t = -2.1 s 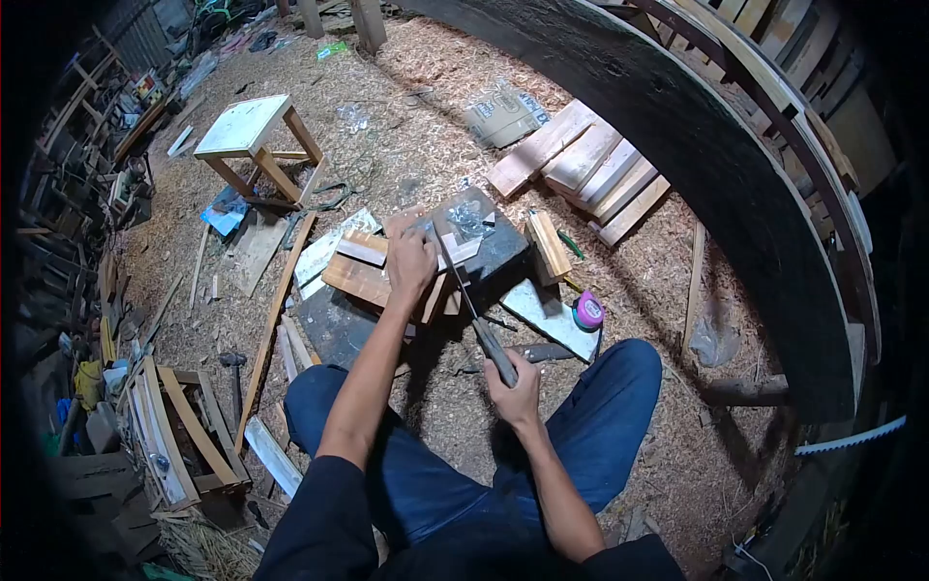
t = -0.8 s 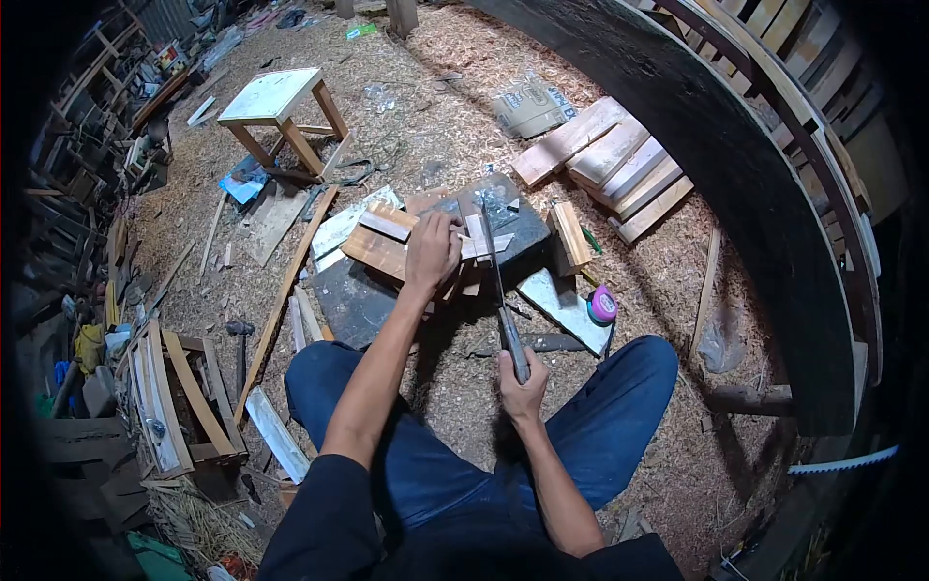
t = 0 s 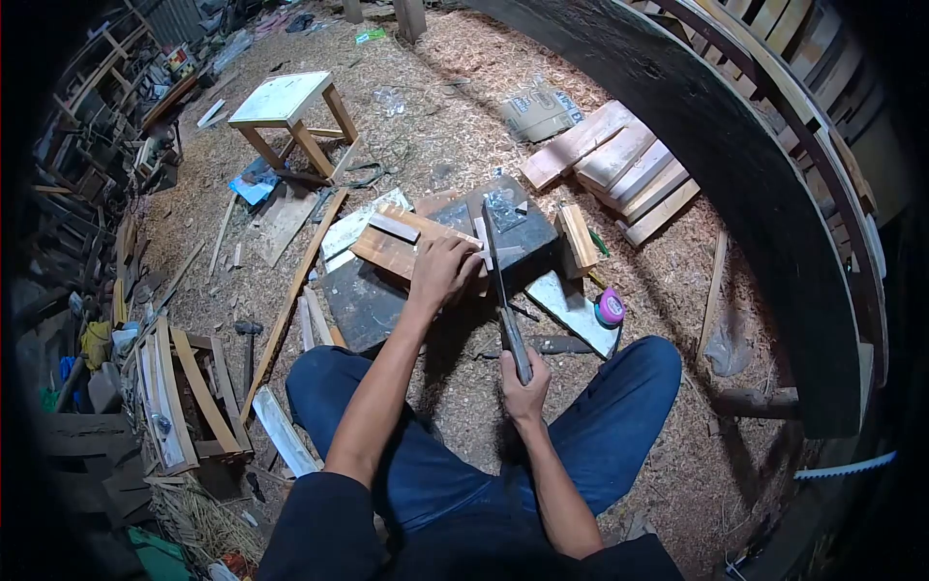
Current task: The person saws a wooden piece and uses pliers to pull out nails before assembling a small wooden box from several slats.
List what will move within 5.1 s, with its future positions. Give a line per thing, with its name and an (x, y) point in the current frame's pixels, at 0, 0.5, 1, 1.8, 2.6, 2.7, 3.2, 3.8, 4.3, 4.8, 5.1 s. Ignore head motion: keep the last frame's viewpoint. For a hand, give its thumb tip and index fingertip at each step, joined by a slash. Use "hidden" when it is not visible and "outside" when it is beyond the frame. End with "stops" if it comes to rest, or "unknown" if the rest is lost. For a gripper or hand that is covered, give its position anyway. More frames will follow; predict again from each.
hand saw with grey handle: (502, 298) (502, 299) (500, 301) (488, 301) (489, 303) (489, 304) (483, 302) (491, 310) (485, 283) (488, 276) (493, 269)
pale wood strip with angled end: (496, 254) (485, 245) (488, 242) (486, 244) (486, 243) (485, 243) (485, 244) (483, 242) (484, 245) (486, 239) (490, 231)
left hand: (477, 256)/(474, 250) (465, 249)/(464, 241) (469, 252)/(467, 241) (469, 253)/(465, 238) (470, 253)/(464, 238) (470, 254)/(464, 238) (472, 251)/(464, 240) (468, 248)/(462, 235) (467, 255)/(463, 237) (463, 250)/(463, 243) (469, 231)/(466, 228)
right hand: (506, 352)/(511, 368) (504, 354)/(512, 373) (503, 354)/(511, 372) (494, 352)/(503, 368) (492, 354)/(503, 372) (492, 354)/(503, 373) (484, 352)/(492, 366) (497, 362)/(501, 375) (485, 325)/(492, 342) (493, 323)/(495, 336) (499, 315)/(507, 333)

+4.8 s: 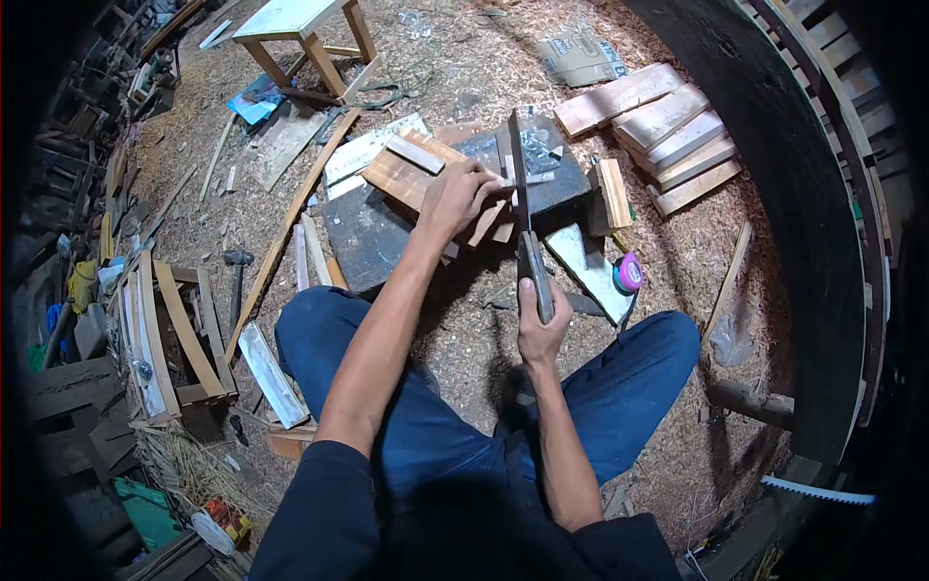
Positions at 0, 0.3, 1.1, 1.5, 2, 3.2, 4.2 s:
hand saw with grey handle: (525, 224) (531, 216) (529, 205) (533, 223) (536, 215) (539, 221) (531, 221)
left hand: (494, 189)/(495, 181) (504, 169)/(499, 165) (501, 158)/(487, 170) (499, 158)/(482, 173) (498, 154)/(481, 174) (490, 156)/(478, 176) (498, 166)/(481, 182)
right hand: (526, 279)/(525, 293) (533, 270)/(536, 291) (535, 259)/(543, 283) (538, 278)/(545, 300) (546, 266)/(548, 284) (547, 269)/(551, 290) (538, 271)/(544, 293)

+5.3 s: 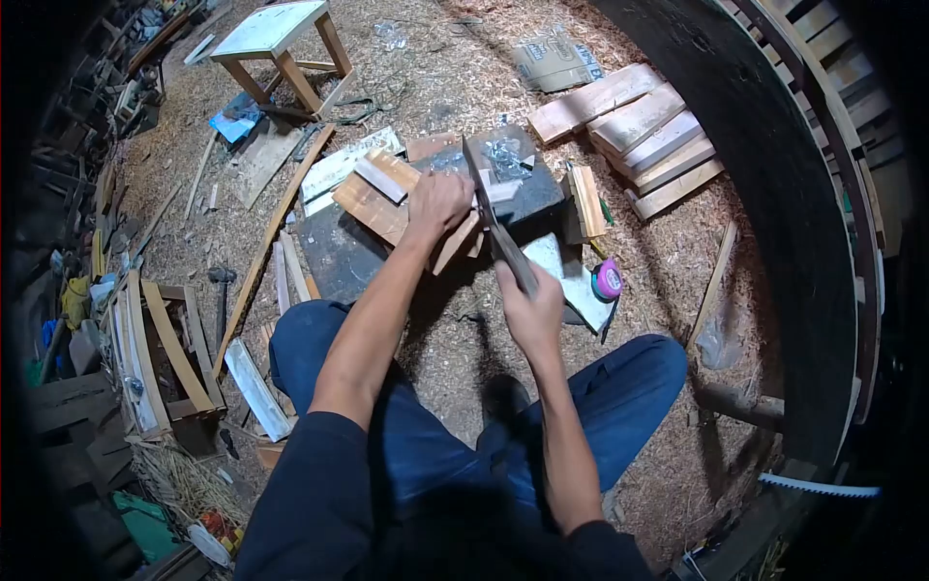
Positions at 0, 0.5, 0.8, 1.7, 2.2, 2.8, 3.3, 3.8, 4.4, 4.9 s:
hand saw with grey handle: (492, 222) (496, 239) (491, 221) (503, 232) (499, 235) (493, 246) (471, 260) (491, 259) (484, 259) (479, 257)
pale wood strip with angled end: (493, 193) (494, 192) (494, 195) (494, 181) (492, 183) (489, 182) (468, 201) (481, 211) (482, 213) (489, 216)
left hand: (463, 187)/(454, 195) (465, 182)/(457, 196) (467, 182)/(456, 198) (466, 177)/(457, 189) (458, 182)/(450, 190) (460, 173)/(451, 176) (442, 217)/(441, 197) (458, 228)/(459, 206) stops
right hand: (503, 264)/(510, 280) (502, 288)/(504, 303) (497, 276)/(501, 290) (514, 283)/(520, 298) (506, 285)/(510, 303) (493, 303)/(501, 319) (474, 322)/(486, 340) (489, 317)/(492, 329) (484, 318)/(490, 333) (474, 313)/(485, 333)

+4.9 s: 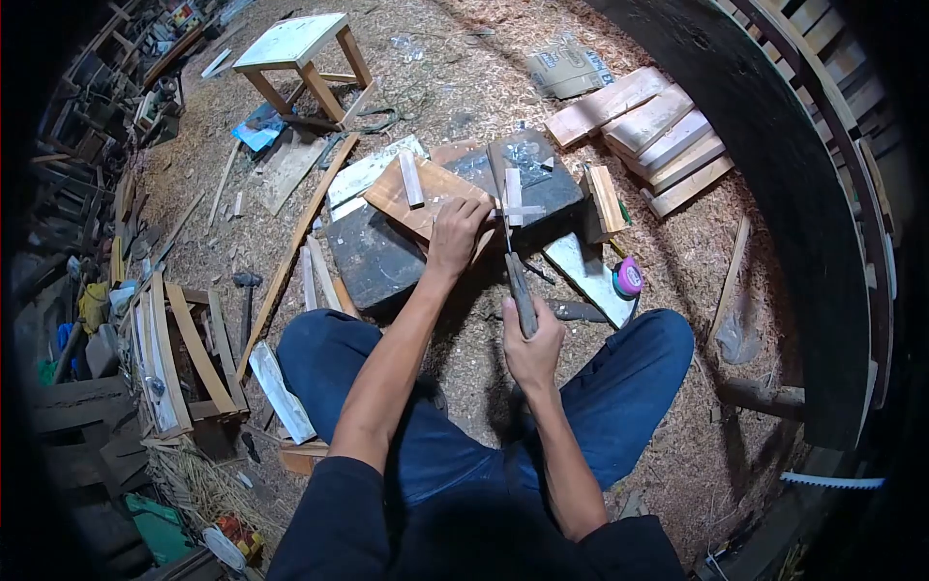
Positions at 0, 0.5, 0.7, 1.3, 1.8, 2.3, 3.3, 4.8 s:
hand saw with grey handle: (509, 247) (501, 233) (496, 237) (509, 234) (504, 234) (497, 212) (492, 178) (488, 192)
pale wood strip with angled end: (515, 212) (489, 197) (487, 198) (505, 193) (501, 194) (503, 191) (499, 185) (497, 183)
left hand: (487, 223)/(489, 206) (476, 214)/(471, 195) (470, 216)/(467, 196) (471, 184)/(474, 170) (472, 163)/(467, 163) (475, 176)/(466, 179) (471, 168)/(459, 183) (460, 179)/(454, 197)
right hand: (507, 300)/(517, 319) (505, 287)/(514, 307) (500, 288)/(508, 306) (513, 291)/(519, 308) (508, 289)/(517, 309) (498, 260)/(507, 285) (494, 221)/(499, 234) (504, 242)/(506, 246)

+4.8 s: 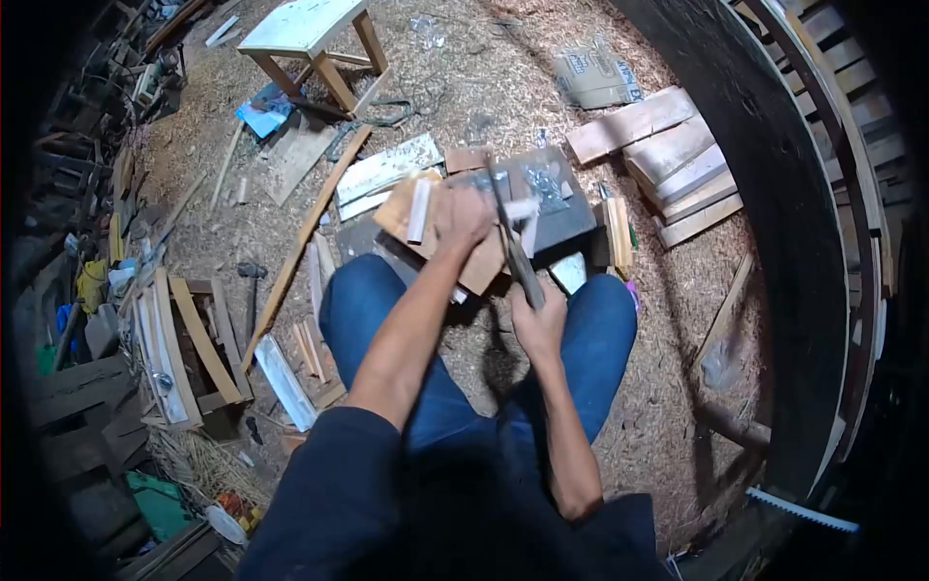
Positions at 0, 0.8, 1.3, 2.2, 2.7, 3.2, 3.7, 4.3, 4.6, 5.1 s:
hand saw with grey handle: (508, 235) (507, 220) (509, 216) (511, 220) (516, 251) (517, 231) (526, 239) (526, 263) (540, 258) (532, 260)
left hand: (477, 203)/(470, 218) (489, 191)/(475, 204) (487, 196)/(478, 213) (488, 197)/(477, 210) (486, 194)/(475, 206) (486, 185)/(474, 197) (506, 225)/(493, 200) (492, 224)/(480, 210) (490, 223)/(482, 206) (483, 230)/(481, 215)
right hand: (519, 290)/(519, 291) (514, 282)/(513, 278) (517, 268)/(515, 260) (519, 269)/(520, 275) (521, 298)/(521, 305) (523, 272)/(530, 287) (529, 288)/(538, 311) (519, 320)/(527, 333) (532, 318)/(538, 330) (528, 318)/(536, 339)

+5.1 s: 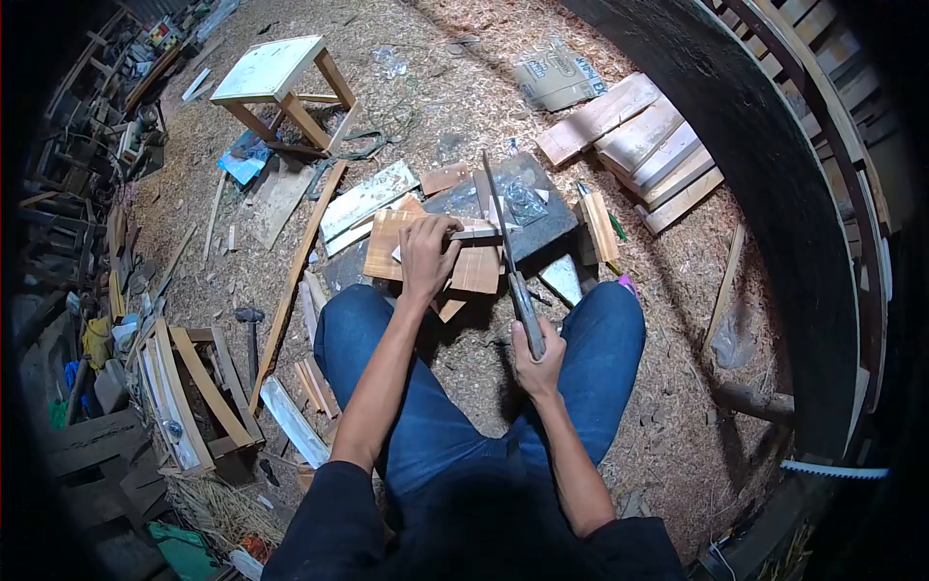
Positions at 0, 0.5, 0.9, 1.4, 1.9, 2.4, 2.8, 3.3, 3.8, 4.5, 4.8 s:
hand saw with grey handle: (511, 264) (500, 270) (497, 273) (494, 273) (495, 280) (508, 294) (527, 290) (501, 265) (504, 269) (507, 273) (492, 247)
pale wood strip with angled end: (479, 232) (485, 234) (482, 226) (492, 224) (491, 223) (489, 217) (485, 214) (492, 215) stops
left hand: (460, 244)/(456, 229) (469, 251)/(461, 231) (459, 226)/(451, 207) (454, 201)/(445, 219) (455, 202)/(447, 224) (449, 205)/(441, 224) (449, 196)/(442, 213) (460, 190)/(449, 207) (458, 193)/(450, 214) stops
right hand: (515, 323)/(527, 343) (507, 327)/(517, 344) (506, 326)/(514, 344) (504, 326)/(514, 344) (506, 338)/(514, 353) (522, 344)/(525, 355) (531, 354)/(543, 369) (515, 318)/(527, 337) (520, 322)/(529, 336) (525, 330)/(530, 339) (509, 299)/(512, 308)

